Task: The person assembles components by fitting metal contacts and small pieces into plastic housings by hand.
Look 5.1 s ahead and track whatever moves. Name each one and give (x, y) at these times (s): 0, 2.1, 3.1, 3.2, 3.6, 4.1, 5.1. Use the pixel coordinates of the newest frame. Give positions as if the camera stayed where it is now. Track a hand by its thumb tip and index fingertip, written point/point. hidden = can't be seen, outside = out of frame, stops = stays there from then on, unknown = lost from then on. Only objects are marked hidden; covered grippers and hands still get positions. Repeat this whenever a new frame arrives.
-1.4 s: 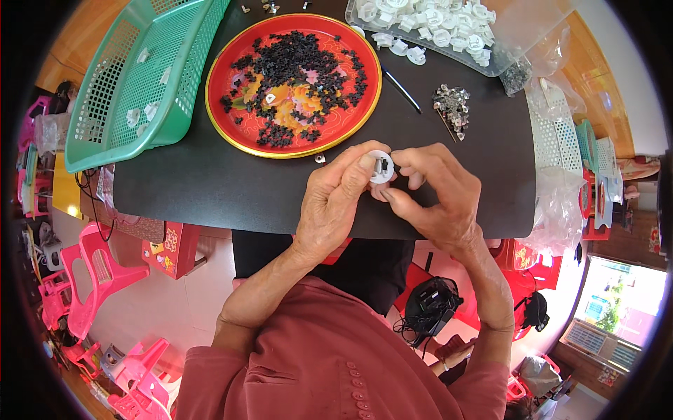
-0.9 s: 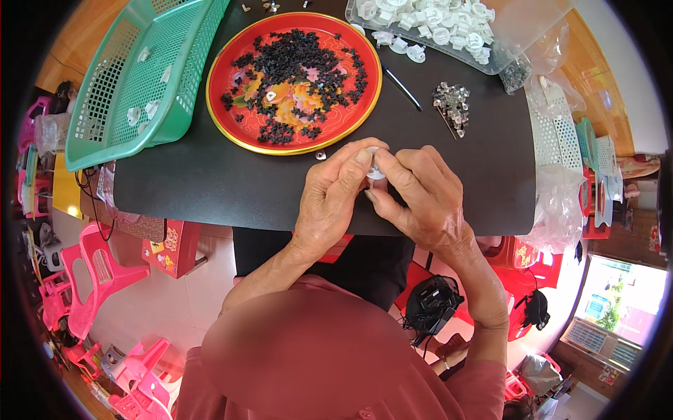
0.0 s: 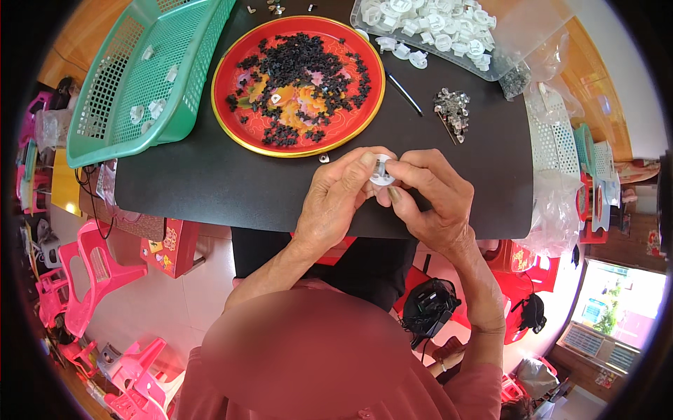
white round plastic housing: (382, 170) (148, 123) stops
white round plastic housing: (419, 59) (429, 58) (396, 153) (399, 157) (402, 160) (402, 168) (400, 169)
left hand: (365, 155)/(392, 160) (189, 135)/(210, 121) (388, 151)/(388, 140) (388, 153)/(390, 145) (372, 148)/(388, 142) (378, 154)/(388, 148) (374, 152)/(387, 149)
right hand: (393, 186)/(393, 164) (424, 65)/(425, 48) (405, 153)/(405, 143) (403, 151)/(403, 144) (405, 155)/(406, 155) (436, 138)/(437, 139) (443, 101)/(441, 97)

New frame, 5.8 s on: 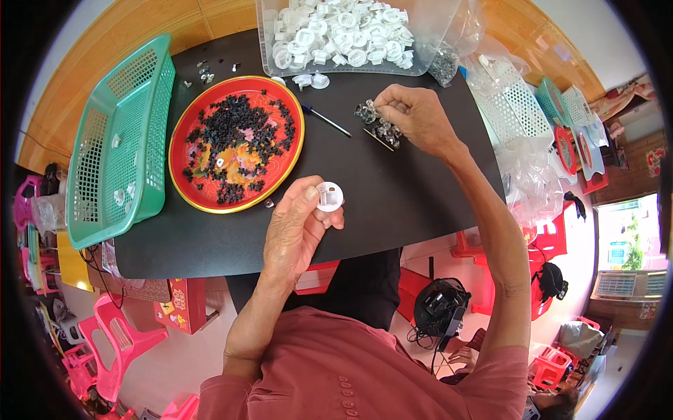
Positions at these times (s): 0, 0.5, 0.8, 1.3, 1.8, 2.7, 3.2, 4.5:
small metal contact: hidden hidden hidden hidden hidden (320, 166) (322, 179) (323, 187)
left hand: (307, 190)/(323, 180) (306, 190)/(321, 180) (308, 189)/(322, 180) (306, 187)/(322, 179) (309, 188)/(325, 181) (304, 177)/(322, 172) stops
right hand: (384, 110)/(380, 106) (383, 102)/(376, 95) (365, 101)/(362, 95) (358, 105)/(355, 98) (358, 102)/(352, 99) (333, 162)/(328, 153) (332, 169)/(323, 161) (338, 187)/(330, 178)

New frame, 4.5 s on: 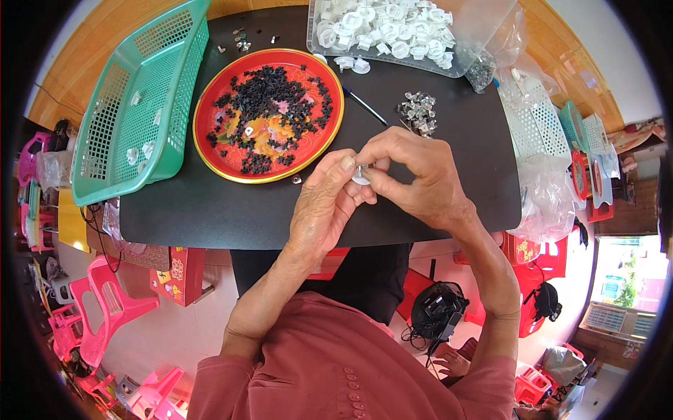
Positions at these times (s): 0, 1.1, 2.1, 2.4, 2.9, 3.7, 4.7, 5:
left hand: (342, 158)/(359, 154) (345, 158)/(365, 158) (343, 155)/(364, 159) (339, 153)/(359, 157) (342, 154)/(367, 161) (331, 159)/(359, 155) (342, 179)/(365, 161) (348, 179)/(363, 161)
right hand: (372, 172)/(367, 161) (371, 169)/(375, 166) (375, 176)/(378, 165) (371, 185)/(369, 172) (372, 186)/(366, 172) (366, 186)/(365, 168) (375, 191)/(378, 174) (376, 185)/(382, 180)

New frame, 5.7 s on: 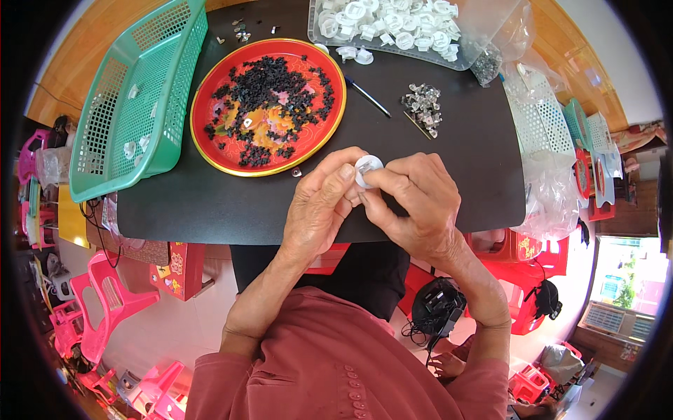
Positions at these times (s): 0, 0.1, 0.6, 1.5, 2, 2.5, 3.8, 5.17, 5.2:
right hand: (370, 190)/(375, 178) (371, 189)/(376, 178) (373, 186)/(376, 171) (384, 175)/(378, 160) (380, 177)/(381, 165) (378, 185)/(378, 168) (366, 183)/(368, 147) (374, 179)/(379, 164) (375, 178)/(379, 163)

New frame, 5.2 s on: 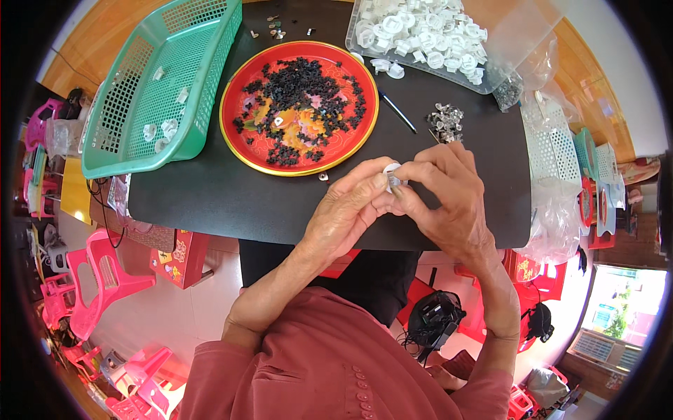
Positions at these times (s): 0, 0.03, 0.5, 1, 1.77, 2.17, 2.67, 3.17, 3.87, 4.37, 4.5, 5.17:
left hand: (375, 173)/(396, 163) (375, 174)/(395, 163) (366, 178)/(386, 167) (373, 185)/(396, 171) (380, 183)/(403, 176) (380, 183)/(403, 176) (380, 182)/(404, 177) (381, 182)/(405, 176) (381, 183)/(404, 178) (381, 182)/(403, 174) (381, 182)/(403, 174) (373, 180)/(397, 171)
right hand: (399, 191)/(406, 177) (400, 190)/(406, 177) (392, 192)/(397, 178) (339, 119)/(335, 115) (322, 118)/(324, 113) (325, 112)/(328, 108) (324, 119)/(316, 115) (319, 116)/(318, 113) (316, 118)/(314, 114) (320, 120)/(315, 113) (320, 121)/(315, 114) (318, 119)/(321, 114)

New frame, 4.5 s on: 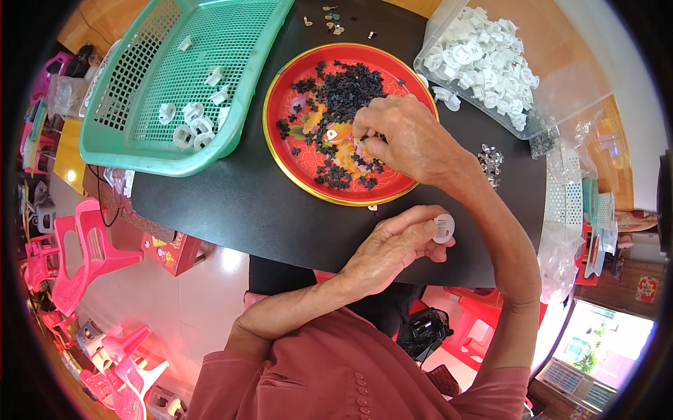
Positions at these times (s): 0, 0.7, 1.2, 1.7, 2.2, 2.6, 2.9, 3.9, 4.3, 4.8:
white round plastic housing: (443, 228) (438, 225) (433, 217) (440, 224) stops
left hand: (431, 222)/(447, 214) (424, 220)/(442, 210) (417, 210)/(438, 203) (424, 217)/(444, 209) (429, 221)/(448, 212) stops
right hand: (372, 141)/(367, 132) (369, 137)/(373, 132) (401, 130)/(407, 127) (380, 146)/(376, 141) (367, 141)/(368, 135) (369, 145)/(364, 140) (372, 143)/(363, 137) (371, 143)/(365, 138) (371, 148)/(367, 143) (370, 151)/(369, 147)

